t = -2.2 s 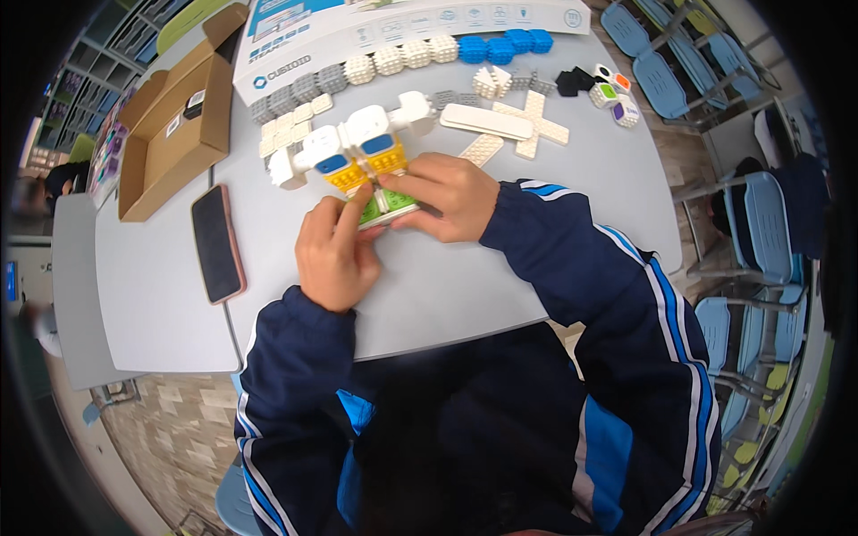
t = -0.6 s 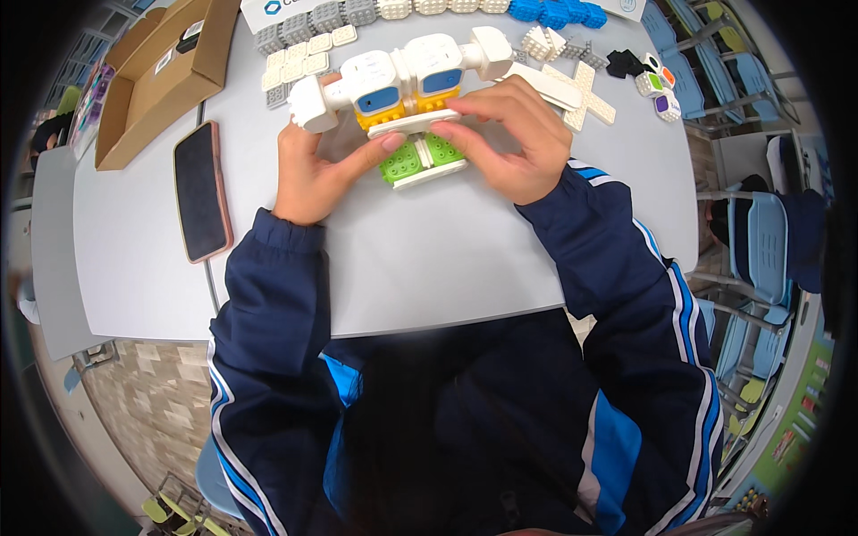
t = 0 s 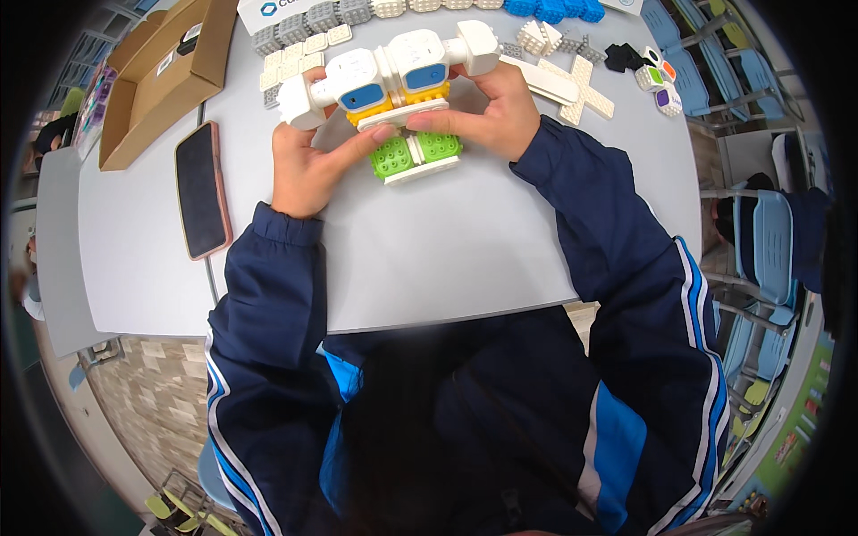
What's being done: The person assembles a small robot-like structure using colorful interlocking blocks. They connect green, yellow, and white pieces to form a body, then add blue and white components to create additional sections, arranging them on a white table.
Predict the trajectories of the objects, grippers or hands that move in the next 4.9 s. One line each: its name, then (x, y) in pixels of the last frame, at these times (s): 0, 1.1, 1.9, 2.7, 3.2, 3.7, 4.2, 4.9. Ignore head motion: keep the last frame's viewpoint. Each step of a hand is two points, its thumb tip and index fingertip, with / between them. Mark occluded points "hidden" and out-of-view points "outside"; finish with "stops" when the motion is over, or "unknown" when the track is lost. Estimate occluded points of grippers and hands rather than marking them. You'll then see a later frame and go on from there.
green, yellow and white block robot: (398, 102) (408, 125) (398, 95) (416, 150) (417, 163) stops
long white studded plate: (404, 115) (414, 144) (402, 104) (422, 170) (424, 187) stops
left hand: (387, 131)/(362, 81) (392, 158)/(371, 108) (366, 128)/(334, 74) (354, 169)/(350, 116) (297, 49)/(341, 17) (304, 71)/(339, 50) (335, 77)/(373, 64) (365, 58)/(398, 53)
right hand: (413, 136)/(411, 62) (424, 156)/(424, 88) (421, 125)/(417, 53) (475, 139)/(445, 86) (402, 12)/(332, 55) (423, 40)/(397, 40) (420, 60)/(400, 131) (412, 68)/(418, 115)

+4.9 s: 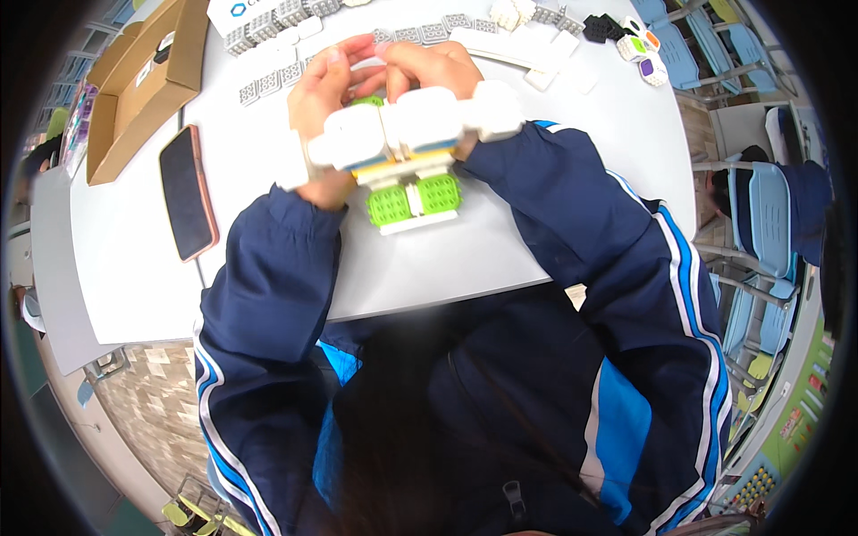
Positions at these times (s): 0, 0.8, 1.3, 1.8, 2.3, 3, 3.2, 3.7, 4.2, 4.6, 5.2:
green, yellow and white block robot: (401, 150) (379, 102) (336, 144) (226, 163) (216, 155) stops
long white studded plate: (405, 169) (386, 114) (344, 160) (232, 174) (217, 166) stops
blue studded cube: outside outside outside outside outside outside outside outside outside (413, 25) (399, 176)
blue studded cube: outside outside outside outside outside outside outside outside outside outside (448, 47)
left hand: (334, 47)/(368, 40) (282, 117)/(303, 78) (281, 155)/(292, 110) (187, 176)/(199, 138) (209, 229)/(185, 197) (432, 161)/(472, 127) (434, 178)/(478, 155) (441, 185)/(476, 163) (435, 178)/(474, 154) (420, 144)/(382, 66) (446, 219)/(381, 71)
right hand: (381, 52)/(390, 98) (475, 47)/(424, 40) (383, 106)/(359, 87) (265, 131)/(262, 101) (418, 113)/(394, 60) (562, 53)/(559, 29) outside outside outside (467, 32)/(423, 6) (435, 166)/(392, 167)

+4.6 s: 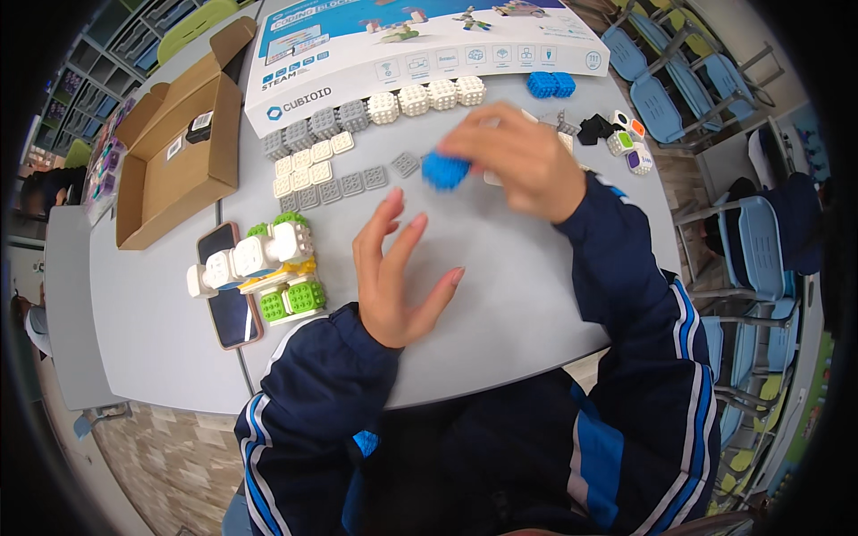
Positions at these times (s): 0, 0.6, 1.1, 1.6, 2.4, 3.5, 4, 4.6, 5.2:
blue studded cube: (444, 169) (431, 298) (443, 294) (443, 294) (443, 294) (445, 278) (468, 250) (451, 260) (441, 275)
blue studded cube: (512, 114) (466, 175) (424, 233) (422, 232) (422, 232) (422, 232) (412, 256) (419, 246) (425, 249)
left hand: (447, 268)/(421, 212) (468, 328)/(414, 204) (459, 301)/(404, 216) (448, 293)/(384, 213) (434, 279)/(438, 242) (405, 276)/(395, 218) (402, 281)/(402, 237) (399, 274)/(412, 224) (404, 296)/(426, 222)
right hand: (485, 164)/(449, 144) (457, 282)/(424, 288) (440, 257)/(415, 241) (526, 87)/(523, 59) (529, 91)/(540, 70) (448, 303)/(437, 280) (466, 275)/(460, 236) (449, 298)/(443, 239) (427, 321)/(435, 242)

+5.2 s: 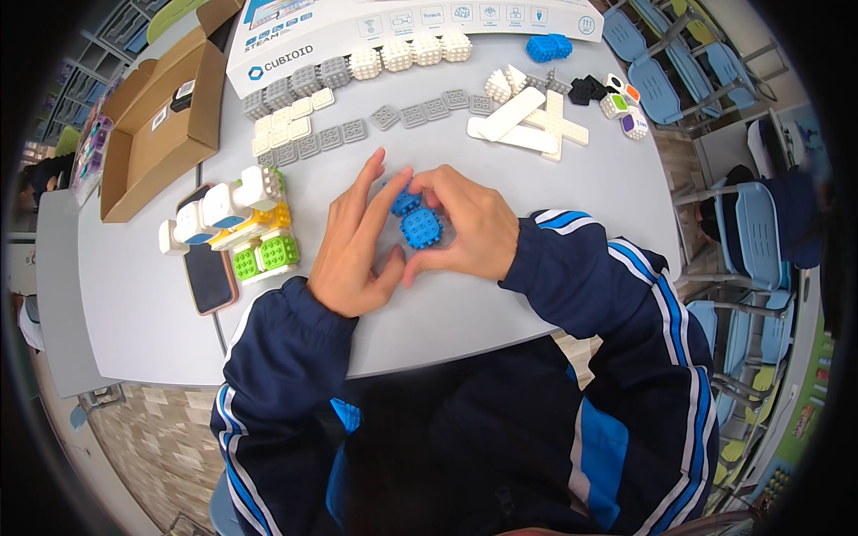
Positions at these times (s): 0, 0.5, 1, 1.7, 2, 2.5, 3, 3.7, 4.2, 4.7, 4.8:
blue studded cube: (421, 228) (422, 226) (422, 226) (422, 226) (422, 226) (422, 226) (422, 226) (422, 226) (422, 224) (436, 246) (436, 247)
blue studded cube: (405, 201) (396, 181) stops
small white square connector: (322, 98) (322, 98) (322, 98) (322, 98) (307, 104) (325, 105) (338, 109) (340, 100) (442, 171) (426, 220) (427, 220)
small white square connector: hidden hidden hidden hidden hidden hidden hidden hidden (449, 177) (467, 163) (467, 163)
left hand: (384, 253)/(406, 172) (370, 237)/(407, 198) (378, 239)/(418, 210) (381, 247)/(426, 218) (387, 249)/(431, 221) (387, 247)/(428, 220) (388, 245)/(428, 219) (388, 246)/(428, 221) (416, 254)/(410, 218) (411, 274)/(417, 239) (413, 276)/(420, 242)
right hand: (407, 278)/(414, 193) (493, 88)/(513, 72) (444, 131)/(448, 96) (344, 107)/(318, 105) (332, 105)/(324, 106) (340, 109)/(340, 104) (355, 108)/(351, 104) (358, 94)/(354, 90) (464, 177)/(455, 169) (445, 226)/(429, 210) (447, 230)/(430, 212)

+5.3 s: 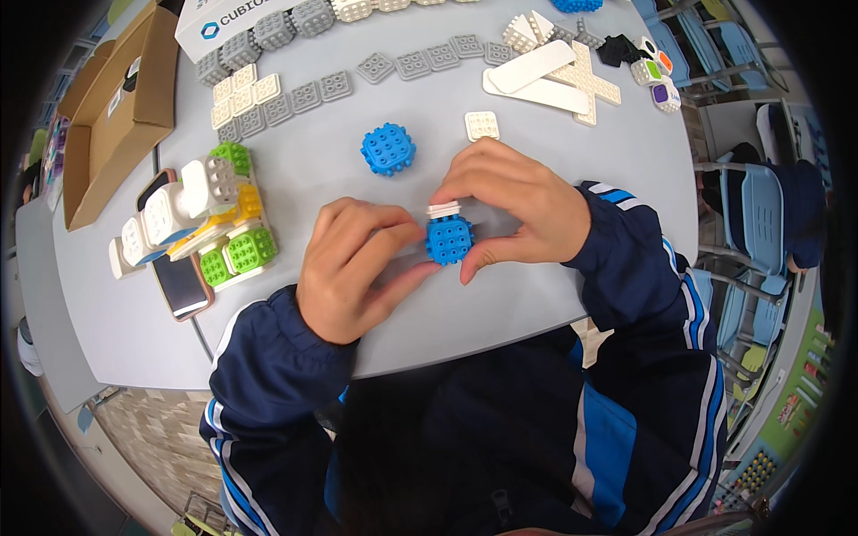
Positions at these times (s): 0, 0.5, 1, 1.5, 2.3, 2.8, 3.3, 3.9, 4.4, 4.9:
blue studded cube: (449, 240) (447, 242) (447, 243) (443, 249) (409, 196) (410, 199) (417, 203) (421, 241) (370, 201) (347, 205)
blue studded cube: (387, 149) (387, 149) (387, 149) (387, 149) (387, 149) (392, 153) (392, 157) (408, 185) (347, 155) (335, 156)
small white square connector: (444, 209) (437, 216) (441, 218) (437, 225) (398, 170) (401, 175) (405, 177) (416, 214) (358, 178) (340, 180)
left hand: (423, 270)/(418, 233) (417, 271)/(421, 203) (422, 273)/(419, 213) (420, 277)/(419, 220) (398, 225)/(351, 130) (384, 223)/(371, 132) (383, 223)/(375, 135) (424, 277)/(380, 163) (370, 223)/(319, 141) (360, 226)/(322, 131)
right hand: (464, 282)/(439, 202) (459, 276)/(434, 209) (459, 277)/(438, 212) (455, 280)/(435, 222) (424, 221)/(403, 109) (421, 217)/(391, 127) (446, 212)/(380, 131) (437, 248)/(390, 159) (515, 35)/outside (559, 1)/outside

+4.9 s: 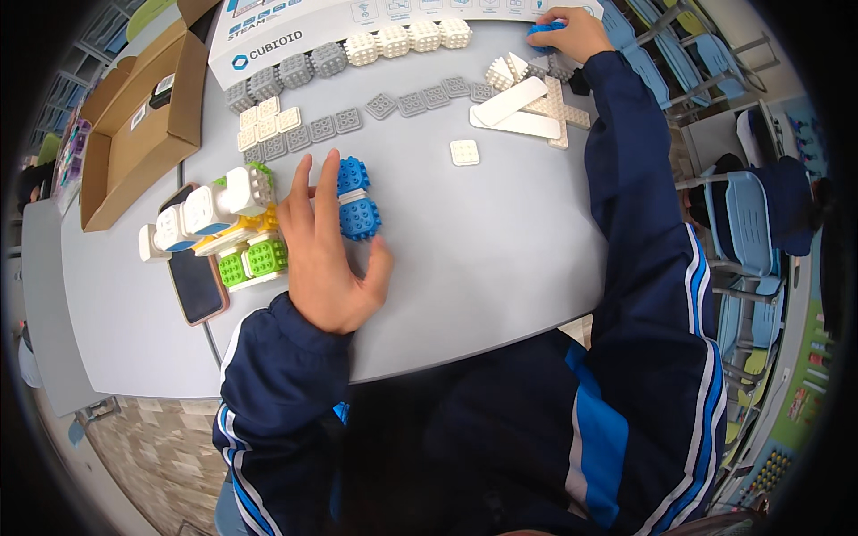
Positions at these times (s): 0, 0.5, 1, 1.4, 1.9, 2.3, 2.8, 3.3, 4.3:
blue studded cube: (543, 35) (456, 257) (450, 268) (458, 294) (458, 300) (459, 302) (459, 296) (461, 293) (449, 282)
blue studded cube: (559, 28) (445, 218) (440, 238) (440, 238) (440, 238) (440, 238) (440, 238) (440, 238) (427, 235)
small white square connector: (464, 153) (464, 153) (462, 152) (461, 259) (448, 263) (451, 269) (456, 265) (459, 263) (439, 255)
left hand: (367, 240)/(339, 156) (433, 301)/(430, 264) (432, 297)/(443, 272) (435, 308)/(443, 307) (433, 316)/(440, 315) (439, 322)/(437, 312) (439, 317)/(443, 302) (438, 317)/(444, 298) (420, 311)/(413, 227)
right hand: (536, 40)/(543, 21) (465, 274)/(433, 242) (478, 180)/(456, 149) (483, 274)/(467, 253) (472, 303)/(454, 266) (479, 309)/(455, 270) (478, 301)/(459, 263) (478, 298)/(464, 263) (475, 286)/(449, 254)

